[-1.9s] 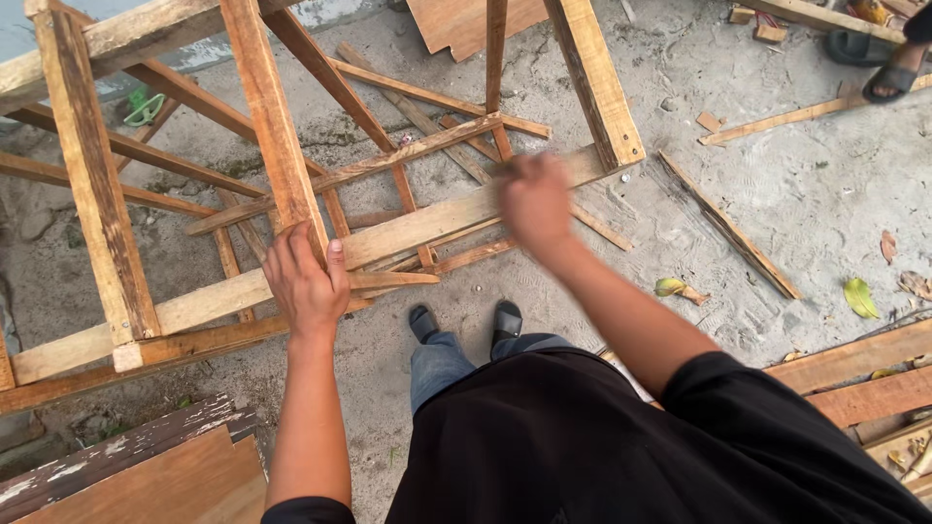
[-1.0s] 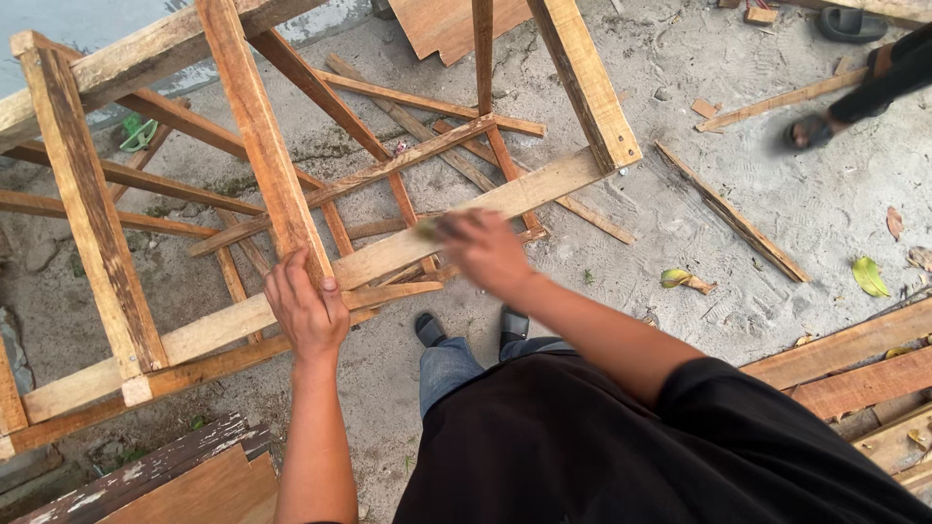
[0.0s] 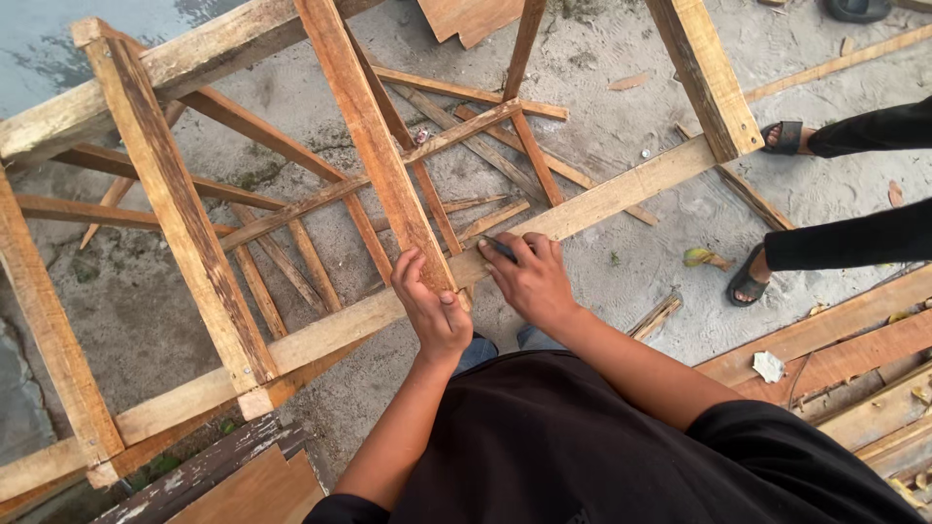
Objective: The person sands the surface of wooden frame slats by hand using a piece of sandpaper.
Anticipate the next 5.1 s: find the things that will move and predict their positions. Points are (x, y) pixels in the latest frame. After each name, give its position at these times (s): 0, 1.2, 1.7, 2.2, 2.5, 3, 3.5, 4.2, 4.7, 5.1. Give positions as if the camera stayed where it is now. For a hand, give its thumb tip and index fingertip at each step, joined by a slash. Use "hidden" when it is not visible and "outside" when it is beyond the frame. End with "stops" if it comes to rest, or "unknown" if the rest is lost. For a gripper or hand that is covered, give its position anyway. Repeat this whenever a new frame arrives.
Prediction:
folded piece of sandpaper: (498, 247) (499, 258) (467, 273) (472, 269) (474, 275) (475, 268) (599, 214) (544, 268) (528, 277) (688, 197)
left hand: (446, 289)/(423, 253) (445, 279)/(437, 259) (444, 278)/(435, 261) (445, 277)/(438, 260) (446, 278)/(438, 260) (448, 278)/(443, 263) (448, 280)/(443, 263) (452, 284)/(447, 268) stops
right hand: (483, 281)/(472, 253) (498, 273)/(486, 250) (481, 288)/(464, 266) (471, 292)/(457, 269) (468, 293)/(456, 270) (486, 291)/(475, 265) (589, 220)/(580, 215) (555, 271)/(546, 248) (534, 285)/(527, 255) (665, 190)/(674, 172)

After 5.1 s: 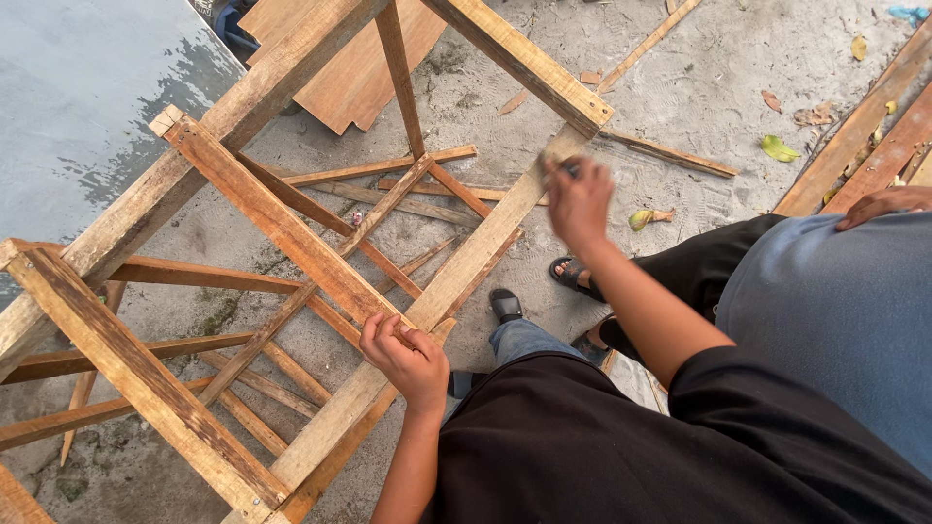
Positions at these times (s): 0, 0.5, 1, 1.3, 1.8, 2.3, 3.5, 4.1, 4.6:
folded piece of sandpaper: (561, 166) (585, 143) (533, 197) (516, 218) (447, 298) (446, 283) (428, 310) (428, 310) (426, 300)
left hand: (406, 328)/(398, 315) (406, 327)/(399, 315) (405, 333)/(400, 319) (416, 329)/(418, 324) (442, 346)/(421, 332) (439, 348)/(418, 330) (441, 349)/(408, 336) stops
right hand: (540, 168)/(540, 152) (561, 142)/(562, 120) (522, 181)/(520, 161) (501, 226)/(489, 213) (461, 303)/(438, 290) (458, 292)/(438, 284) (434, 327)/(412, 310) stops

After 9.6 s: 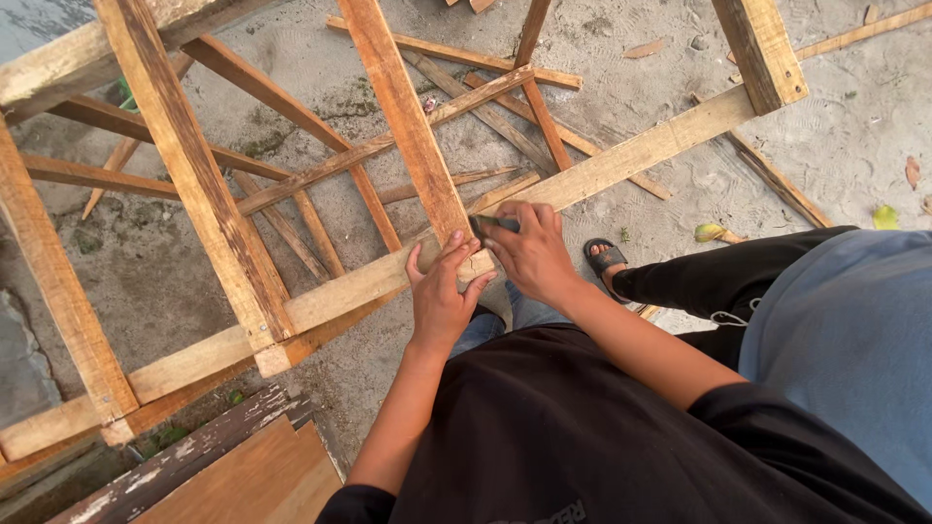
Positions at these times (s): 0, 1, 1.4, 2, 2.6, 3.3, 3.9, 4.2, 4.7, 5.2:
folded piece of sandpaper: (495, 224) (501, 228) (506, 225) (586, 175) (576, 187) (536, 207) (573, 185) (720, 118) (742, 124) (763, 135)
left hand: (493, 274)/(469, 250) (494, 272)/(476, 248) (497, 266)/(486, 253) (495, 246)/(486, 247) stops
right hand: (496, 252)/(487, 231) (511, 243)/(497, 217) (529, 238)/(510, 213) (563, 210)/(547, 184) (578, 200)/(563, 183) (563, 213)/(546, 194) (600, 190)/(589, 169) (679, 142)/(682, 120) (708, 147)/(714, 119) (736, 167)/(753, 118)

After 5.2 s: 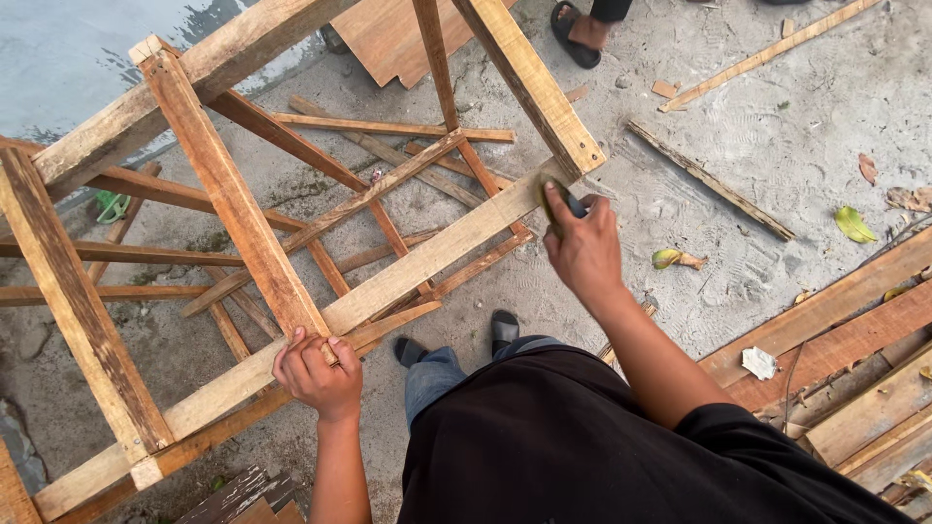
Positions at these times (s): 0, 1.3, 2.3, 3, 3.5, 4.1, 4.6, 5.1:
folded piece of sandpaper: (564, 196) (573, 187) (564, 188) (549, 205) (543, 199) (567, 189) (540, 220) (538, 206)
left hand: (325, 336)/(322, 337) (470, 253)/(442, 231) stops
right hand: (549, 228)/(550, 183) (547, 225)/(547, 189) (544, 225)/(548, 188) (542, 221)/(544, 184) (535, 219)/(539, 177) (543, 213)/(549, 175) (540, 235)/(539, 196) (524, 243)/(523, 204)

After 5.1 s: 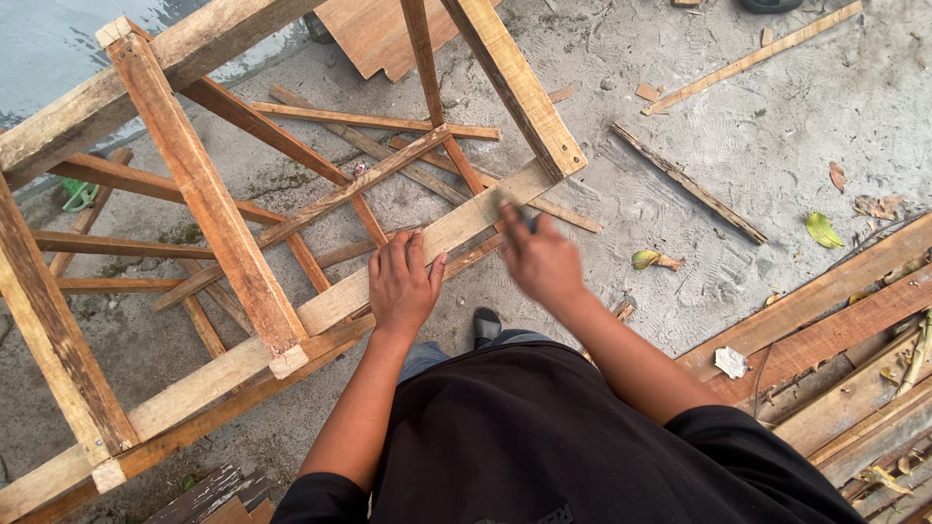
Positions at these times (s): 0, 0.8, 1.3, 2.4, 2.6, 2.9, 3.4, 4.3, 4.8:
folded piece of sandpaper: (514, 210) (495, 214) (514, 198) (510, 229) (552, 195) (554, 191) (478, 234) (510, 200) (412, 261)
left hand: (445, 256)/(416, 233) (433, 269)/(416, 229) (425, 272)/(410, 229) (447, 261)/(441, 229) (452, 256)/(442, 227) (454, 255)/(445, 226) (448, 255)/(427, 215) (431, 290)/(404, 252) (343, 334)/(324, 319)
right hand: (500, 246)/(500, 207) (489, 238)/(486, 199) (489, 228)/(495, 189) (513, 246)/(504, 206) (532, 229)/(537, 190) (528, 227)/(531, 188) (492, 262)/(477, 220) (496, 229)/(498, 190) (426, 270)/(412, 235)

